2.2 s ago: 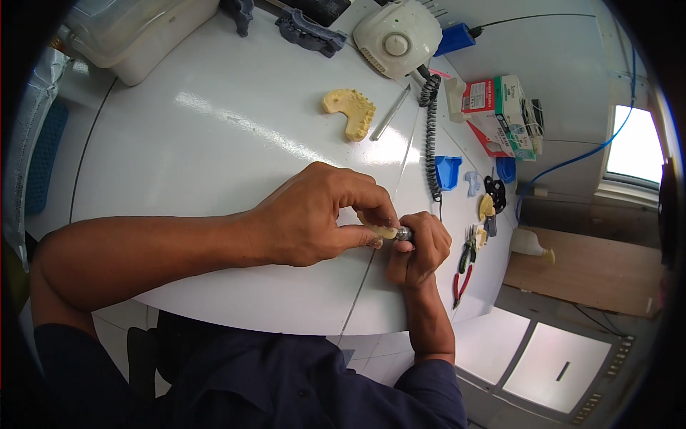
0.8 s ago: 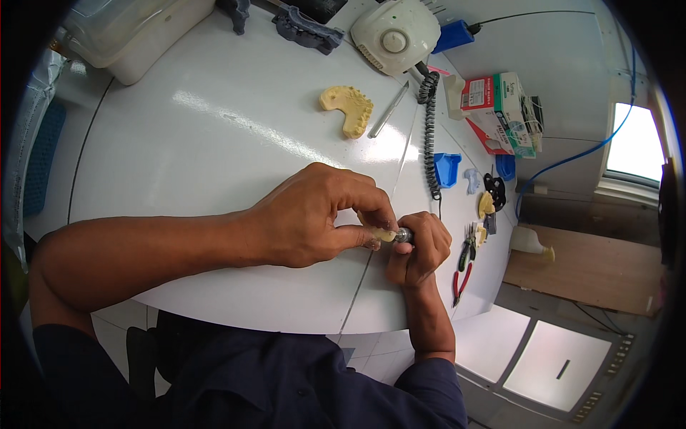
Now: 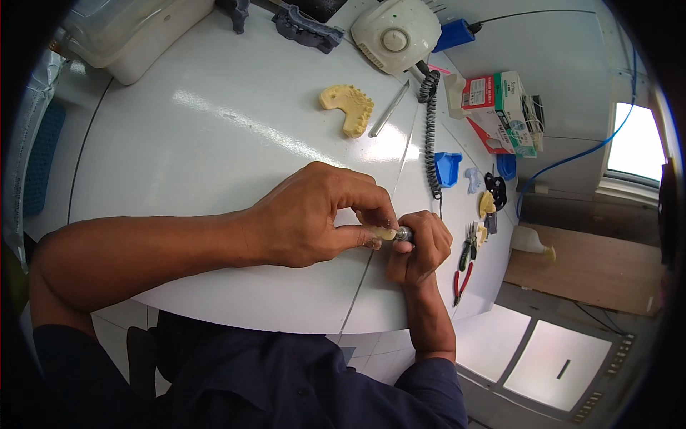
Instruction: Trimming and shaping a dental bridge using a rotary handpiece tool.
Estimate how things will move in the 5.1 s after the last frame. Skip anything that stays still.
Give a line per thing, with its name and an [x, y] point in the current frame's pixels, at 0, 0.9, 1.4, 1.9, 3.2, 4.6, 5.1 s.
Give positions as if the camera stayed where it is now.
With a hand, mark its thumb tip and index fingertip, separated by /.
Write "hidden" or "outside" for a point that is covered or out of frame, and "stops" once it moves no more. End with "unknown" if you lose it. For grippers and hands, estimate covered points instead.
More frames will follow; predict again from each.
small ivory dental bridge: [384, 233] [383, 230] [385, 229] [378, 215] [357, 163] [356, 192] [372, 194]
dark rotary handpiece: [406, 234] [406, 232] [407, 230] [420, 222] [417, 197] [424, 209] [424, 209]
left hand: [372, 244]/[387, 226] [374, 241]/[385, 225] [374, 241]/[385, 225] [377, 236]/[378, 208] [358, 188]/[369, 148] [343, 187]/[363, 157] [340, 132]/[348, 113]
right hand: [396, 230]/[400, 226] [393, 228]/[400, 224] [396, 228]/[402, 223] [411, 219]/[413, 218] [389, 177]/[407, 183] [368, 197]/[371, 190] [379, 197]/[388, 191]

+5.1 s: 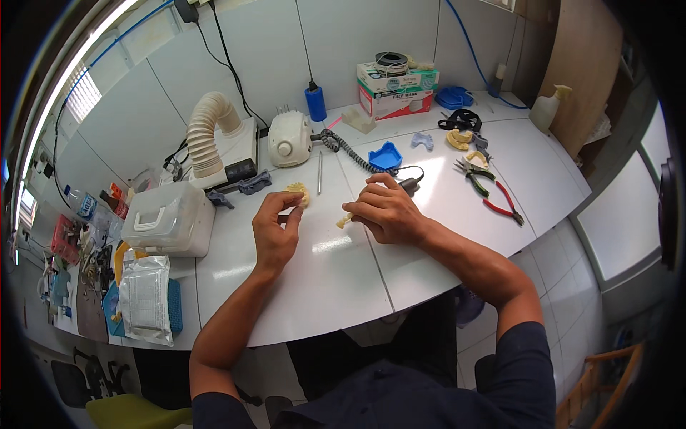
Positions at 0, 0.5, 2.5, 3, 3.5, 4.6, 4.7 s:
small ivory dental bridge: [345, 220] [335, 186] [324, 217] stops
yellow horseshoe dental cast: [298, 193] [295, 194] [318, 216] stops
left hand: [304, 209]/[301, 197] [295, 201]/[283, 184] [334, 234]/[320, 206] [334, 233]/[318, 209] [333, 231]/[314, 205] [319, 230]/[311, 199] [319, 230]/[311, 199]
right hand: [355, 217]/[348, 210] [346, 190]/[345, 183] [336, 222]/[326, 211] [336, 220]/[326, 208] stops

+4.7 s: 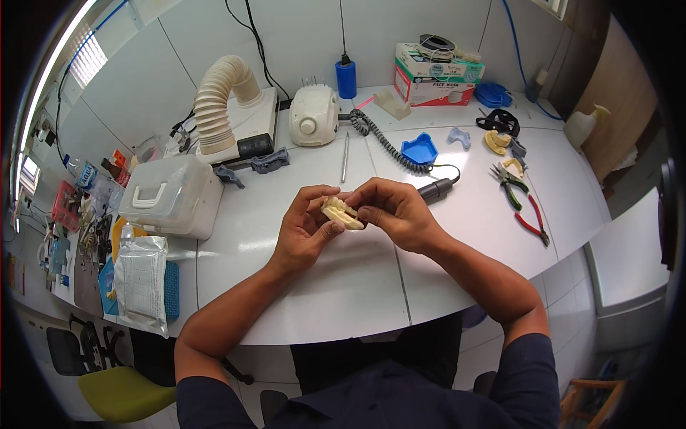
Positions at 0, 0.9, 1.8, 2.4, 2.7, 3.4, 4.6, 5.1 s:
small ivory dental bridge: [346, 208] [345, 206] [347, 205] [338, 212] [353, 178] hidden hidden [515, 123]
yellow horseshoe dental cast: [341, 213] [339, 211] [340, 209] [327, 211] [329, 215] [306, 201] stops
left hand: [341, 225]/[335, 189] [344, 224]/[334, 190] [349, 227]/[338, 189] [342, 232]/[325, 184] [336, 232]/[323, 189] [311, 210]/[302, 182] [316, 213]/[309, 184] [316, 213]/[308, 185]
right hand: [358, 212]/[347, 204] [355, 215]/[346, 201] [360, 213]/[353, 206] [345, 219]/[343, 211] [365, 182]/[372, 174] [486, 142]/[488, 139] [490, 150]/[491, 141] [512, 127]/[514, 124]

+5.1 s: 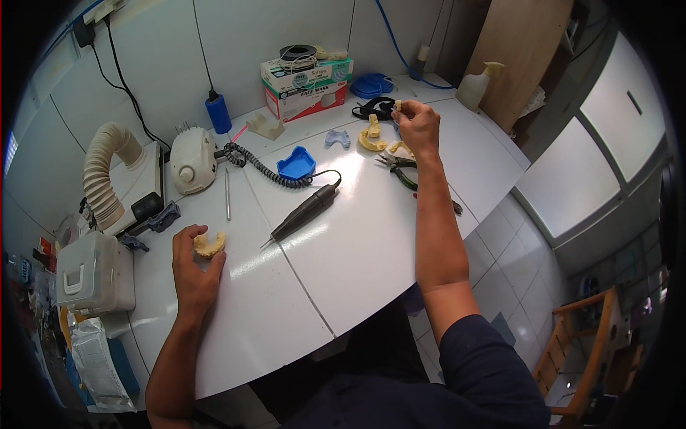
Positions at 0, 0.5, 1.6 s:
small ivory dental bridge: [398, 106] [409, 103] [258, 191]
yellow horseshoe dental cast: [209, 247] [208, 246] [231, 235]
left hand: [218, 256]/[202, 231] [217, 256]/[201, 231] [235, 250]/[228, 236]
right hand: [394, 111]/[396, 107] [410, 108]/[409, 103] [269, 200]/[260, 183]

